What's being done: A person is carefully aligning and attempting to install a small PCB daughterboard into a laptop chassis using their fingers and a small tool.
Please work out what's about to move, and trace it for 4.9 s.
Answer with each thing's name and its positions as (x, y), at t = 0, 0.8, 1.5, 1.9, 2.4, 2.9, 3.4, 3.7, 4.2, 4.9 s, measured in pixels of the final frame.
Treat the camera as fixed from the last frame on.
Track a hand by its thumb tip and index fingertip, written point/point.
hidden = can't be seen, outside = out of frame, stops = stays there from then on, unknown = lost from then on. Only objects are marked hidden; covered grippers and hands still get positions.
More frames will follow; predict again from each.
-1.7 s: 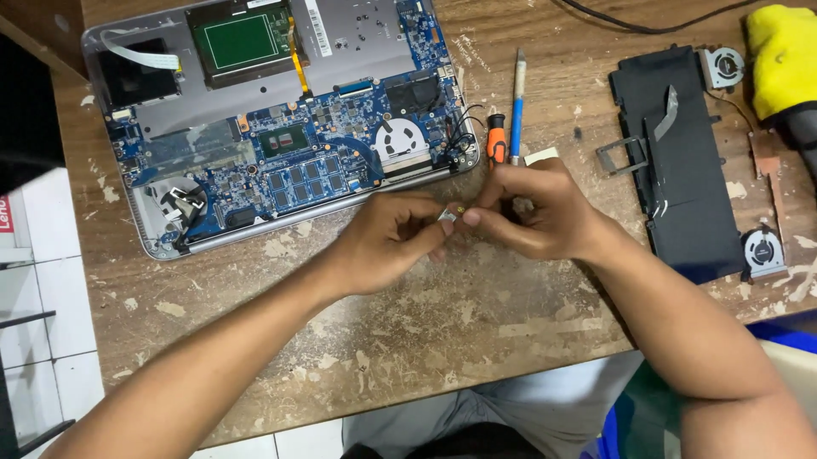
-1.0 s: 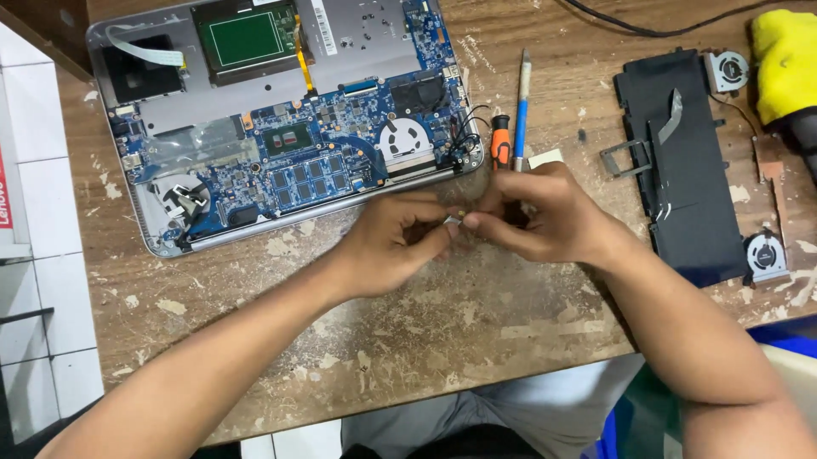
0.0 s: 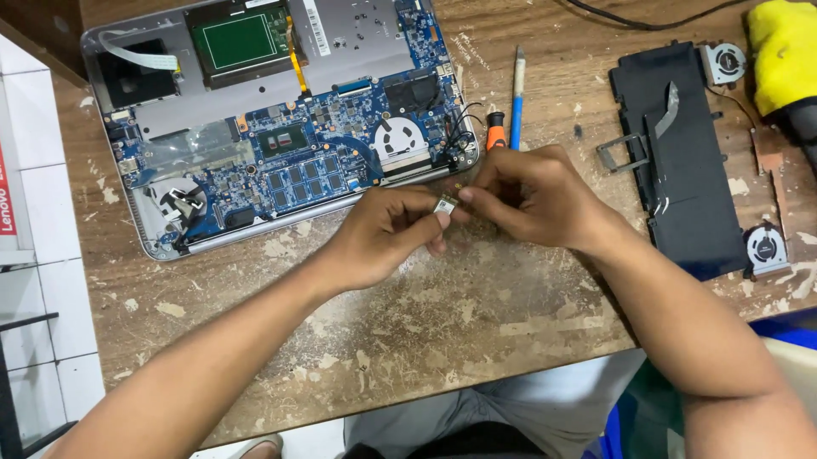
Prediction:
small green circuit board with white label: (446, 205) (449, 212) (447, 217) (453, 224) (451, 220) (446, 202) stops
left hand: (444, 215)/(447, 244) (447, 225)/(449, 251) (448, 230)/(446, 250) (464, 240)/(451, 249) (458, 233)/(453, 239) (455, 229)/(462, 218) (436, 197)/(451, 237) (434, 190)/(447, 238) stops
right hand: (464, 202)/(477, 209) (469, 198)/(486, 204) (459, 216)/(473, 221) (460, 220)/(471, 224) (466, 215)/(473, 218) (457, 216)/(467, 218) (452, 219)/(469, 221) stops

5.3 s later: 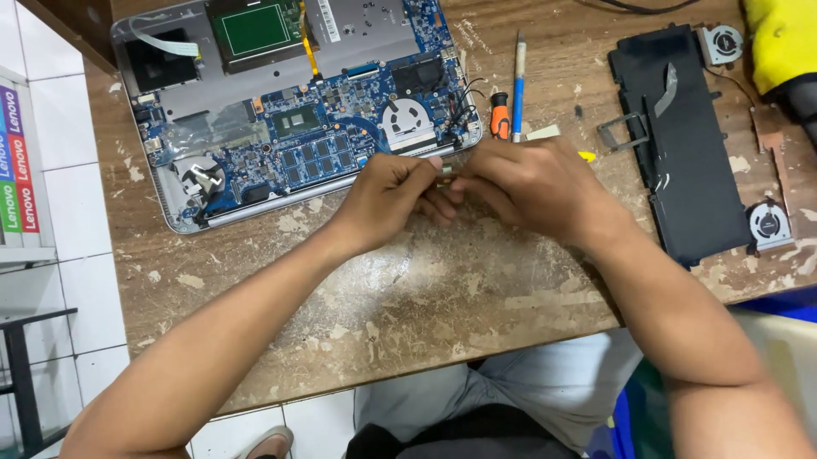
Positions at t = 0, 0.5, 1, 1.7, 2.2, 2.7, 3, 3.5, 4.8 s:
thin yellow-handled brush: (523, 168) (520, 171) (523, 168) (511, 171) (502, 173) (501, 172) (507, 176) (517, 182) (523, 176)
left hand: (435, 157)/(455, 196) (436, 156)/(457, 197) (449, 192)/(459, 201) (453, 192)/(461, 204) (453, 184)/(460, 202) (454, 185)/(460, 203) (456, 195)/(463, 205) (446, 170)/(459, 207) (438, 164)/(457, 199)
right hand: (458, 178)/(473, 182) (459, 178)/(471, 180) (462, 175)/(470, 175) (464, 179)/(472, 184) (470, 179)/(477, 182) (467, 173)/(478, 178) (468, 179)/(476, 182) (462, 197)/(473, 198) (458, 198)/(473, 195)

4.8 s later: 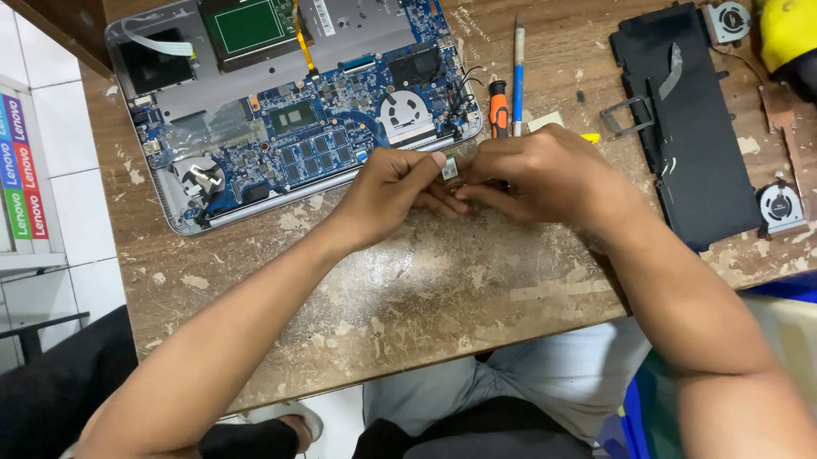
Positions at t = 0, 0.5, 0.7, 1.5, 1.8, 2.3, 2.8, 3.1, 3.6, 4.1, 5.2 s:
small green circuit board with white label: (449, 167) (449, 162) (447, 156) (456, 174) (457, 172) (456, 174) (453, 172) (454, 168) (466, 187) stops
thin yellow-handled brush: (526, 166) (527, 165) (532, 161) (519, 172) (527, 165) (512, 176) (526, 151) (519, 155) (519, 150) (526, 167) (518, 173)
left hand: (439, 157)/(459, 192) (440, 152)/(467, 182) (435, 149)/(467, 169) (452, 167)/(465, 185) (450, 164)/(466, 181) (448, 167)/(465, 178) (446, 165)/(464, 177) (455, 177)/(466, 183) (474, 191)/(476, 198) (468, 196)/(477, 199) (468, 197)/(476, 204)
right hand: (460, 191)/(476, 187) (466, 187)/(485, 186) (467, 185)/(486, 186) (467, 198)/(481, 182) (477, 194)/(489, 176) (462, 201)/(476, 187) (488, 161)/(509, 157) (474, 164)/(494, 162) (470, 153)/(493, 155) (484, 189)/(516, 183) (479, 198)/(508, 187)

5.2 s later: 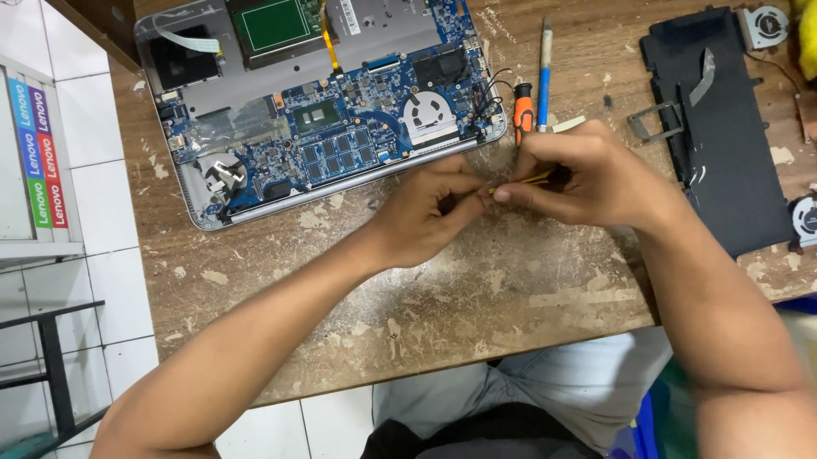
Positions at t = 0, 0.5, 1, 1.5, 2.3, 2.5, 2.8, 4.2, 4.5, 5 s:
small green circuit board with white label: (486, 190) (485, 179) (483, 187) (489, 186) (475, 175) (473, 173) (475, 177) (482, 183) stops
thin yellow-handled brush: (543, 177) (546, 178) (561, 171) (560, 170) (552, 171) (559, 164) (568, 156) (540, 175) (551, 169) (571, 148)
left hand: (490, 201)/(497, 208) (482, 187)/(499, 168) (480, 196)/(493, 182) (483, 197)/(495, 185) (473, 184)/(476, 181) (475, 186)/(472, 187) (477, 190)/(465, 187) (479, 192)/(486, 182) (479, 189)/(486, 179) (474, 186)/(466, 170)
right hand: (502, 202)/(532, 192) (501, 209)/(519, 196) (513, 203)/(542, 191) (504, 204)/(540, 194) (489, 208)/(538, 188) (494, 190)/(543, 177) (498, 177)/(550, 169) (489, 197)/(519, 191) (504, 189)/(544, 185) (519, 163)/(551, 163)

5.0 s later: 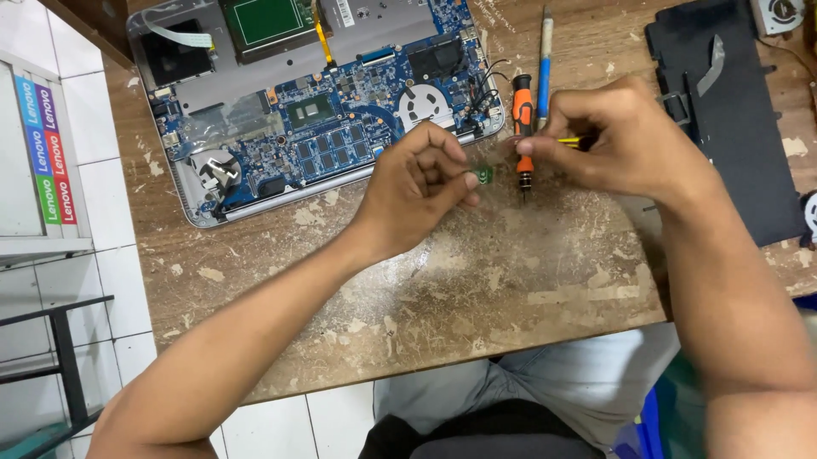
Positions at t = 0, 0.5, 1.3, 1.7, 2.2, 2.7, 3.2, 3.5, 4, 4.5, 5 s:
small green circuit board with white label: (483, 175) (485, 178) (467, 168) stops
thin yellow-handled brush: (572, 142) (577, 149) (544, 171) (528, 172) (547, 165) (548, 173) (548, 169) (547, 174) (546, 168) stops
left hand: (472, 182)/(463, 165) (475, 185)/(470, 169) (469, 175)/(481, 157) (462, 166)/(483, 151) stops
right hand: (518, 157)/(551, 158) (525, 169)/(558, 169) (510, 193)/(501, 182) (497, 189)/(494, 182) (503, 180)/(504, 187) (496, 196)/(506, 198) (499, 191)/(499, 195) (497, 193)/(504, 195) (500, 197)/(504, 193) (497, 194)/(504, 191) (497, 190)/(504, 194)

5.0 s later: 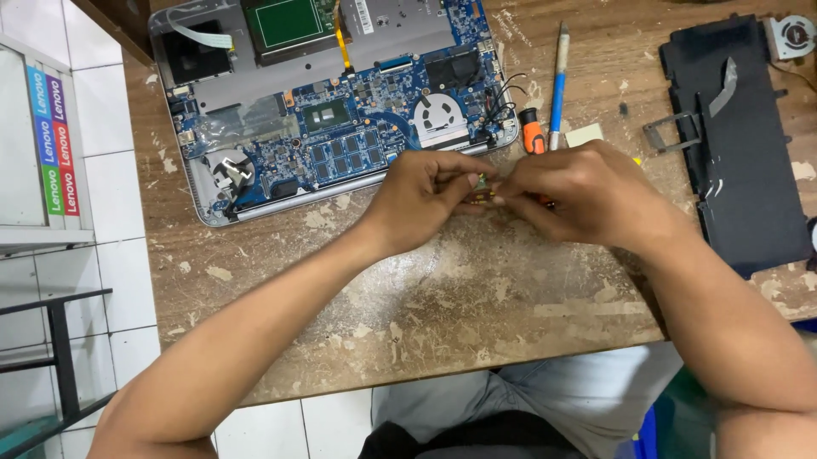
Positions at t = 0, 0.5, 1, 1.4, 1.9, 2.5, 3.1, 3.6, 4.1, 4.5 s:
thin yellow-handled brush: (557, 180) (562, 177) (551, 187) (553, 185) (549, 190) (554, 190) (557, 176) (554, 181) (547, 189) (548, 198)
right hand: (508, 201)/(514, 205) (513, 200)/(518, 203) (503, 209)/(505, 208) (505, 204)/(508, 207) (503, 207)/(504, 211) (509, 212)/(508, 215) (507, 200)/(511, 201) (509, 200)/(511, 204) (499, 204)/(500, 211) (502, 217)/(504, 219)

